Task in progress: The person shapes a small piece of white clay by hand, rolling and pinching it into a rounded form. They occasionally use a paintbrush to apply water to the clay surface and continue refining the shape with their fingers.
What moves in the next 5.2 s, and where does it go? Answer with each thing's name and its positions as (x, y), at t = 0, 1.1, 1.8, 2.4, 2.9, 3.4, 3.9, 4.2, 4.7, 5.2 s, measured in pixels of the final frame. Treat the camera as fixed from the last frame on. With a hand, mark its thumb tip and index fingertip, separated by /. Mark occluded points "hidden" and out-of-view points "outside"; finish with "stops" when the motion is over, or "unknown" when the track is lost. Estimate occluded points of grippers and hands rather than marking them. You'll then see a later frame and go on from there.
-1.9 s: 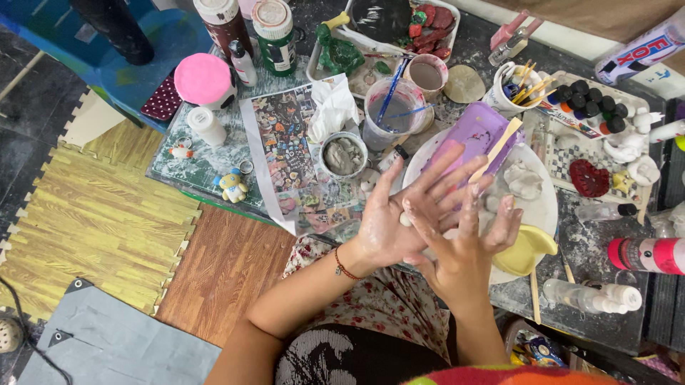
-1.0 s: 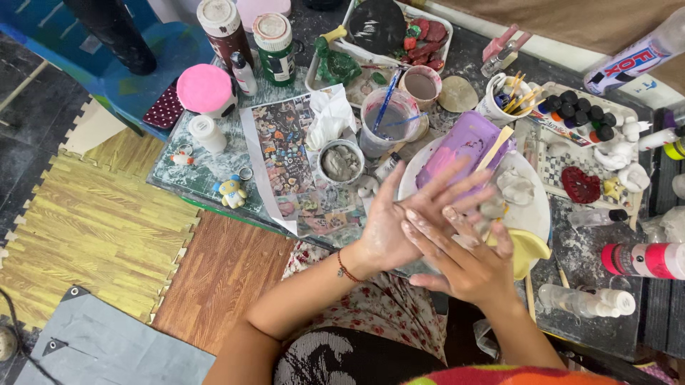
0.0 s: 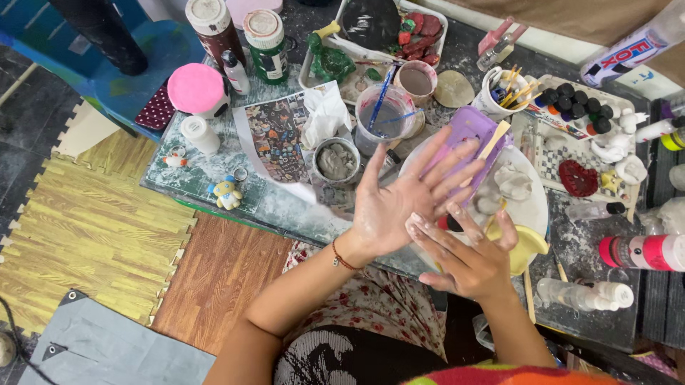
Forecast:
left hand: (384, 142)/(455, 133) (444, 209)/(472, 214) (435, 223)/(455, 218) (438, 239)/(448, 221) (440, 242)/(448, 226) (447, 245)/(455, 218) (444, 243)/(449, 210) (442, 243)/(448, 207) (446, 238)/(456, 213) (449, 244)/(458, 231)
right hand: (410, 270)/(412, 225) (431, 242)/(461, 226) (437, 238)/(464, 214) (448, 239)/(471, 224) (445, 243)/(466, 227) (453, 230)/(472, 221) (444, 229)/(455, 220) (444, 228)/(459, 223) (449, 233)/(462, 223) (454, 246)/(471, 231)

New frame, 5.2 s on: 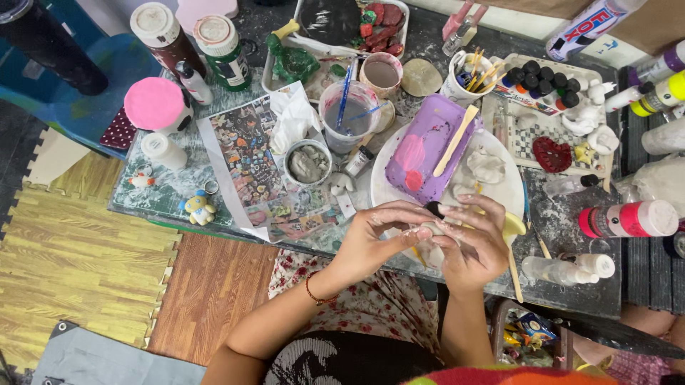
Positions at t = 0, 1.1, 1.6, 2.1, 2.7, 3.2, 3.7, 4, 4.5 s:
small piece of white clay: (431, 229) (432, 247) (433, 257) (436, 247) hidden hidden hidden (430, 246) (426, 245)
left hand: (423, 237)/(431, 222) (420, 258)/(428, 238) (416, 245)/(439, 239) (415, 246)/(439, 237) (410, 239)/(436, 232) (408, 245)/(434, 241) (407, 245)/(435, 241) (419, 263)/(434, 215) (422, 248)/(432, 236)
right hand: (427, 238)/(443, 222) (439, 260)/(444, 238) (439, 253)/(450, 240) (435, 254)/(441, 232) (418, 251)/(429, 232) (414, 262)/(432, 231) (415, 267)/(432, 236) (417, 258)/(432, 233) (413, 246)/(431, 230)

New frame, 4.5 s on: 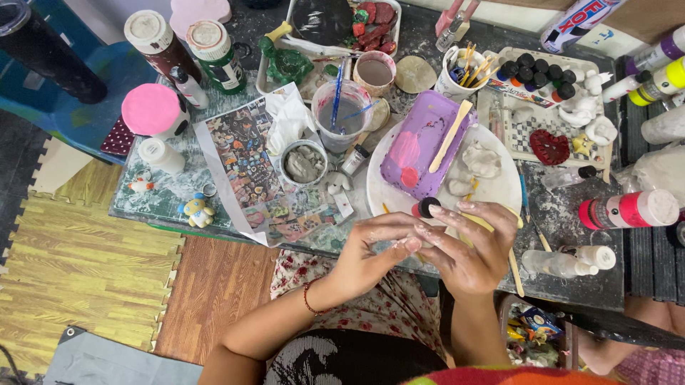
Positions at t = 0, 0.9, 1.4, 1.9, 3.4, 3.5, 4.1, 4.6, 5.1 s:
small piece of white clay: (421, 243) (419, 235) (419, 227) (414, 217) (430, 246) (433, 244) (433, 238) (429, 256) (426, 265)
left hand: (417, 246)/(427, 234) (420, 248)/(433, 208) (417, 237)/(434, 209) (409, 217)/(428, 197) (426, 237)/(446, 241) (425, 237)/(445, 240) (434, 257)/(436, 222) (425, 270)/(425, 252) (419, 282)/(415, 266)
right hand: (408, 244)/(425, 228) (433, 245)/(415, 226) (431, 233)/(413, 219) (434, 231)/(436, 207) (435, 250)/(451, 235) (433, 234)/(444, 235) (444, 252)/(439, 234) (436, 277)/(436, 246) (426, 284)/(433, 258)

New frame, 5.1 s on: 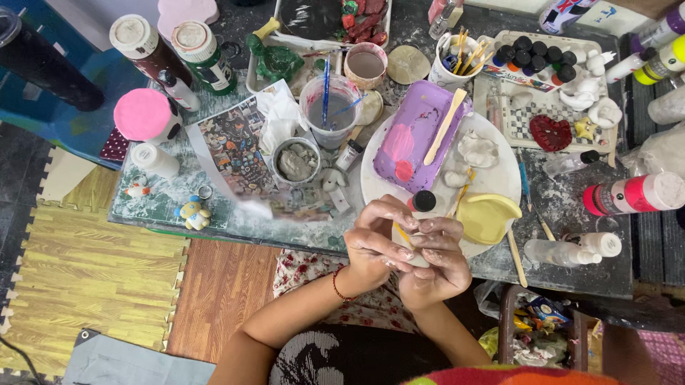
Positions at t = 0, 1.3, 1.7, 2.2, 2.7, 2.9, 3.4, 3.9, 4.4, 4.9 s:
small piece of white clay: (416, 259) (420, 239) (422, 248) (420, 244) (422, 245) (419, 234) (415, 226) (416, 224) (424, 233) (427, 234)
left hand: (409, 277)/(405, 260) (420, 256)/(422, 231) (417, 257)/(424, 238) (412, 251)/(424, 240) (413, 248)/(428, 237) (409, 236)/(430, 225) (406, 230)/(420, 205) (407, 234)/(415, 219) (417, 239)/(420, 228) (420, 242)/(423, 228)
right hand: (416, 278)/(423, 252) (415, 242)/(435, 228) (429, 270)/(425, 237) (444, 282)/(433, 250) (456, 282)/(433, 254) (455, 262)/(443, 228) (402, 244)/(423, 213) (405, 232)/(418, 208) (403, 230)/(427, 220) (400, 231)/(430, 219)

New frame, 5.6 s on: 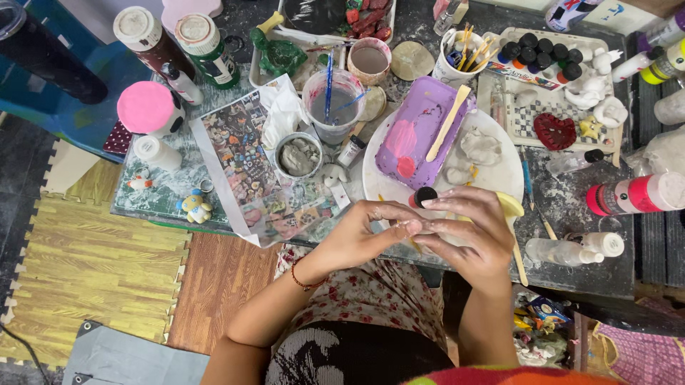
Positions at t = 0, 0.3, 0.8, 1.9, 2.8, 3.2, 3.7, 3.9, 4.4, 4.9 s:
small piece of white clay: (425, 227) (424, 228) (424, 229) (416, 234) (414, 230) (400, 223) (386, 213) (383, 206) (381, 207) (388, 216)
left hand: (415, 234)/(423, 226) (412, 235)/(422, 225) (412, 231)/(422, 224) (414, 246)/(421, 231) (410, 241)/(419, 225) (402, 238)/(408, 221) (386, 226)/(395, 210) (381, 218)/(390, 207) (381, 218)/(386, 203) (383, 232)/(387, 209)
right hand: (413, 240)/(431, 220) (412, 243)/(433, 219) (418, 232)/(433, 218) (413, 240)/(420, 221) (405, 236)/(420, 217) (398, 227)/(404, 211) (387, 219)/(388, 201) (385, 215)/(385, 195) (377, 217)/(388, 193) (401, 217)/(399, 205)

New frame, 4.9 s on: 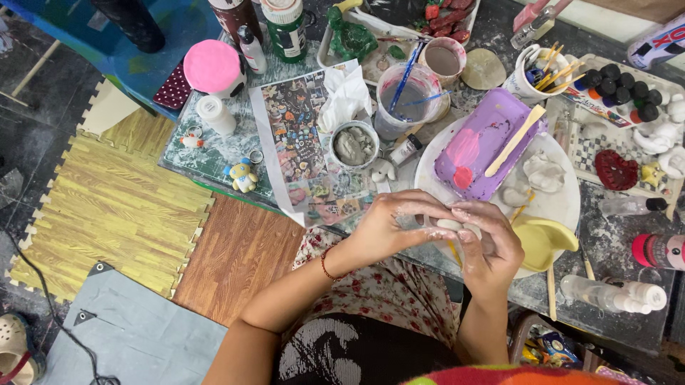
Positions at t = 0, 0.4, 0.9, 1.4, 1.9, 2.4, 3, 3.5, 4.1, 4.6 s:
small piece of white clay: (449, 225) (450, 223) (457, 222) (461, 226) (464, 239) (460, 242) (455, 240) (454, 234) stops
left hand: (442, 239)/(452, 217) (443, 235)/(455, 214) (448, 231)/(460, 209) (442, 239)/(460, 221) (453, 241)/(471, 241) (451, 245)/(467, 248) (444, 241)/(461, 246) (445, 236)/(462, 245) (446, 235)/(463, 245) (447, 231)/(465, 240)
right hand: (463, 228)/(463, 215) (469, 230)/(476, 218) (443, 231)/(481, 211) (449, 235)/(476, 220) (448, 251)/(473, 230) (449, 260)/(471, 238) (448, 254)/(466, 238) (450, 253)/(474, 234) (453, 245)/(471, 233) (451, 240)/(468, 231)

